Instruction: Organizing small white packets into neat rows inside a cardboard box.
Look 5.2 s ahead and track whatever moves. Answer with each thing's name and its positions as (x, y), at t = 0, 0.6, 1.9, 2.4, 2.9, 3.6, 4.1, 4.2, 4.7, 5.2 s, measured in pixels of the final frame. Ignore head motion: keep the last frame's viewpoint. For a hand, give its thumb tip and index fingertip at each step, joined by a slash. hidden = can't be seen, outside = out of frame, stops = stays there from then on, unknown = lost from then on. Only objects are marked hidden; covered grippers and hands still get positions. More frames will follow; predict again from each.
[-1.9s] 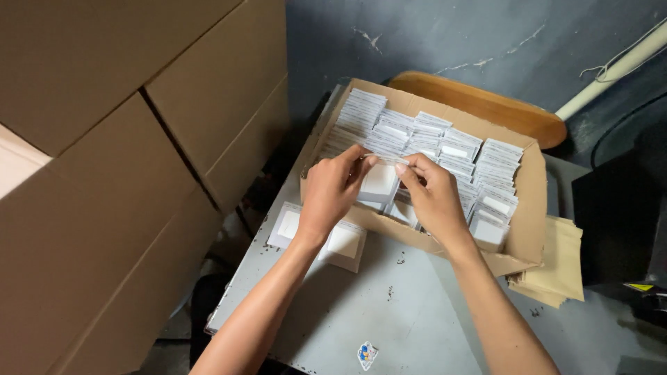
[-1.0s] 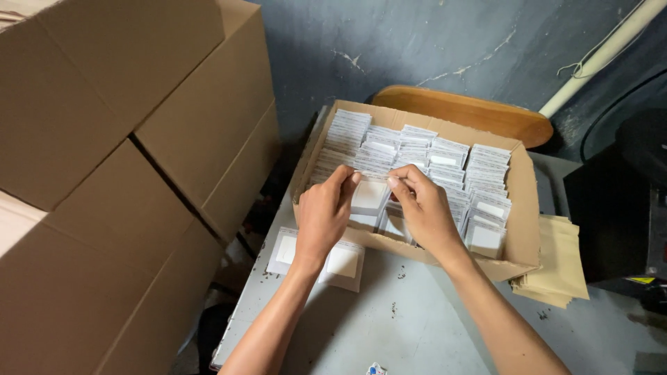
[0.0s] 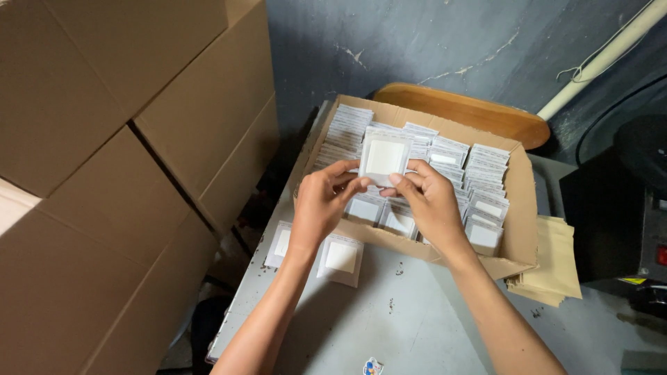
small white packet in a clear sleeve: (384, 159) (387, 169) (375, 181) (381, 196) (372, 170) (372, 166) (374, 169) (375, 173) (374, 164) (374, 158)
left hand: (370, 182)/(366, 167) (370, 183)/(367, 174) (370, 180)/(366, 176) (362, 175)/(365, 189) (361, 170)/(355, 176) (357, 162)/(354, 167) (362, 165)/(356, 172) (362, 166)/(356, 174) (376, 186)/(363, 180) (375, 190)/(366, 174)
right hand: (392, 175)/(390, 167) (392, 175)/(394, 173) (385, 181)/(392, 188) (394, 175)/(386, 179) (404, 169)/(401, 162) (403, 166)/(397, 185) (398, 170)/(397, 177) (383, 179)/(392, 184) (371, 195)/(384, 196) (397, 171)/(392, 169)

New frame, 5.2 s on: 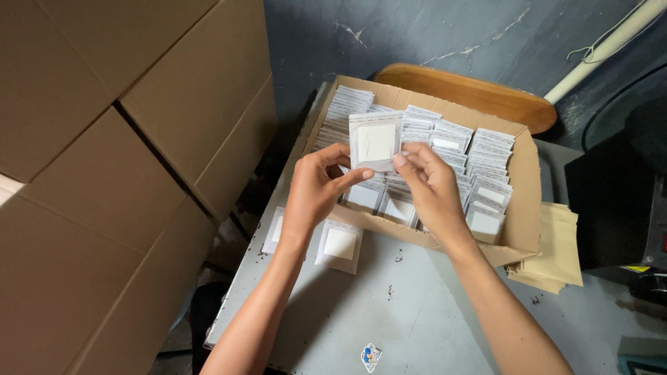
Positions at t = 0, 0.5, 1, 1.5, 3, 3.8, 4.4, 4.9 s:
small white packet in a clear sleeve: (375, 142) (387, 150) (388, 149) (386, 149) (391, 269) (388, 263) stops
left hand: (376, 176)/(366, 159) (372, 183)/(365, 160) (374, 184)/(366, 155) (371, 178)/(364, 146) (362, 179)/(360, 167) (345, 266)/(346, 250) (352, 271)/(352, 257) (349, 274)/(350, 260)
right hand: (399, 155)/(394, 154) (396, 161)/(403, 144) (381, 174)/(403, 132) (381, 174)/(403, 132) (397, 281)/(405, 251) (388, 295)/(387, 269) stops

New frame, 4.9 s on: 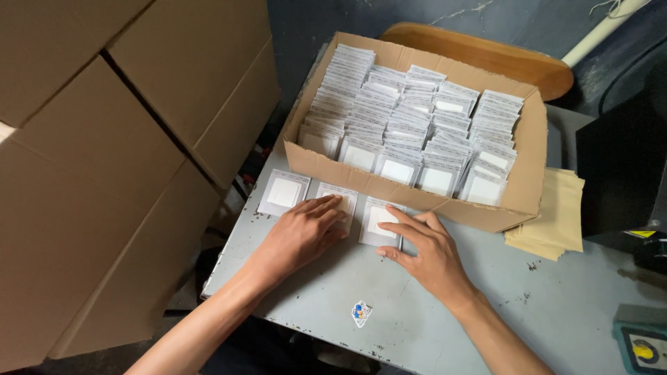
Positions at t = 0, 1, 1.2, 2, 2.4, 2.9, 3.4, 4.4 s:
left hand: (342, 232)/(344, 219) (344, 233)/(344, 218) (344, 233)/(345, 219) (297, 205)/(292, 187) (302, 206)/(294, 191) (304, 192)/(301, 179) (319, 123)/(328, 109) (305, 93)/(322, 79)
right hand: (380, 250)/(382, 228) (378, 250)/(381, 227) (378, 251)/(381, 227) (382, 253)/(385, 224) (384, 249)/(386, 228) (398, 238)/(400, 225) (429, 183)/(424, 174) (353, 132)/(347, 137)

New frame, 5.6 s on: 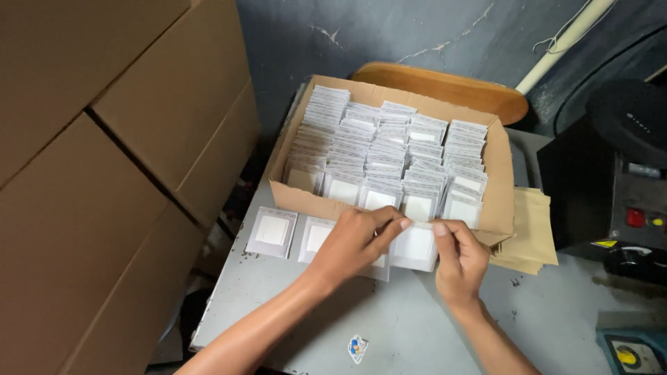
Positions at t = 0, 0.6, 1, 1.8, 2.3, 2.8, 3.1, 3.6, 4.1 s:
small white packet in a clear sleeve: (414, 246) (410, 236) (406, 254) (410, 232) (429, 209) (420, 209) (421, 212) (420, 219) (415, 225)
left hand: (403, 222)/(403, 232) (395, 205)/(396, 225) (408, 214)/(409, 226) (393, 216)/(390, 225) (414, 227)/(411, 206) (415, 226)/(407, 194) (413, 225)/(406, 195) (398, 215)/(401, 204) (395, 212)/(401, 208)
right hand: (443, 223)/(429, 230) (447, 223)/(438, 203) (425, 238)/(420, 237) (446, 233)/(441, 222) (416, 234)/(425, 229) (427, 233)/(433, 215) (433, 225)/(436, 212) (434, 222)/(439, 209) (420, 235)/(426, 222)

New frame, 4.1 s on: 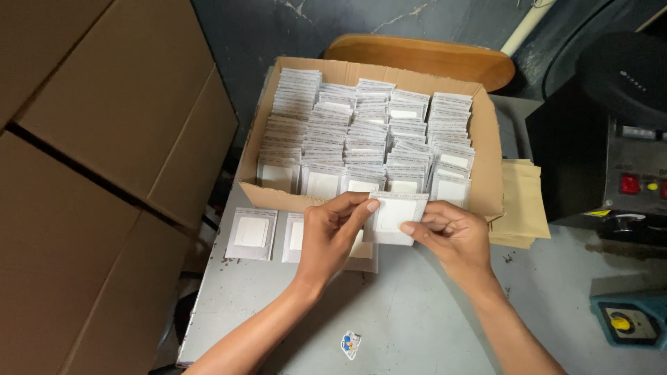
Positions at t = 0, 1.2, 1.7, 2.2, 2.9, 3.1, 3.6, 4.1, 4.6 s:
small white packet in a clear sleeve: (395, 218) (399, 207) (399, 241) (424, 225) (406, 194) (411, 193) (410, 193) (402, 206) (393, 220)
left hand: (372, 207)/(379, 201) (386, 211)/(384, 197) (390, 222)/(390, 181) (399, 227)/(401, 221) (394, 223)/(374, 183) (393, 222)/(374, 182) (393, 220)/(375, 185) (386, 214)/(380, 191) (382, 206)/(381, 204)
right hand: (402, 227)/(408, 212) (417, 212)/(412, 212) (407, 242)/(410, 231) (428, 216)/(432, 217) (414, 219)/(422, 207) (419, 214)/(427, 200) (419, 209)/(427, 194) (423, 212)/(422, 210) (409, 226)/(415, 231)

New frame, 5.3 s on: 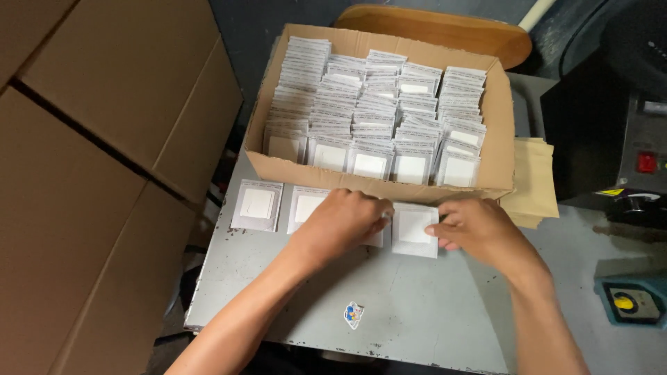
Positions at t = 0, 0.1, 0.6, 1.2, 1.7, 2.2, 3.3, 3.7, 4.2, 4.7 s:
left hand: (377, 220)/(383, 211) (376, 224)/(379, 216) (371, 237)/(369, 221) (373, 236)/(369, 223) (375, 239)/(371, 222) (376, 239)/(375, 217) (260, 134)/(276, 108) (282, 135)/(292, 118) (294, 137)/(299, 123) (301, 136)/(299, 124)
right hand: (426, 233)/(439, 219) (427, 234)/(448, 222) (416, 257)/(411, 217) (420, 251)/(410, 211) (419, 254)/(416, 222) (416, 251)/(415, 211) (420, 192)/(419, 183) (418, 181)/(416, 170) (376, 179)/(377, 157) (383, 176)/(385, 157)

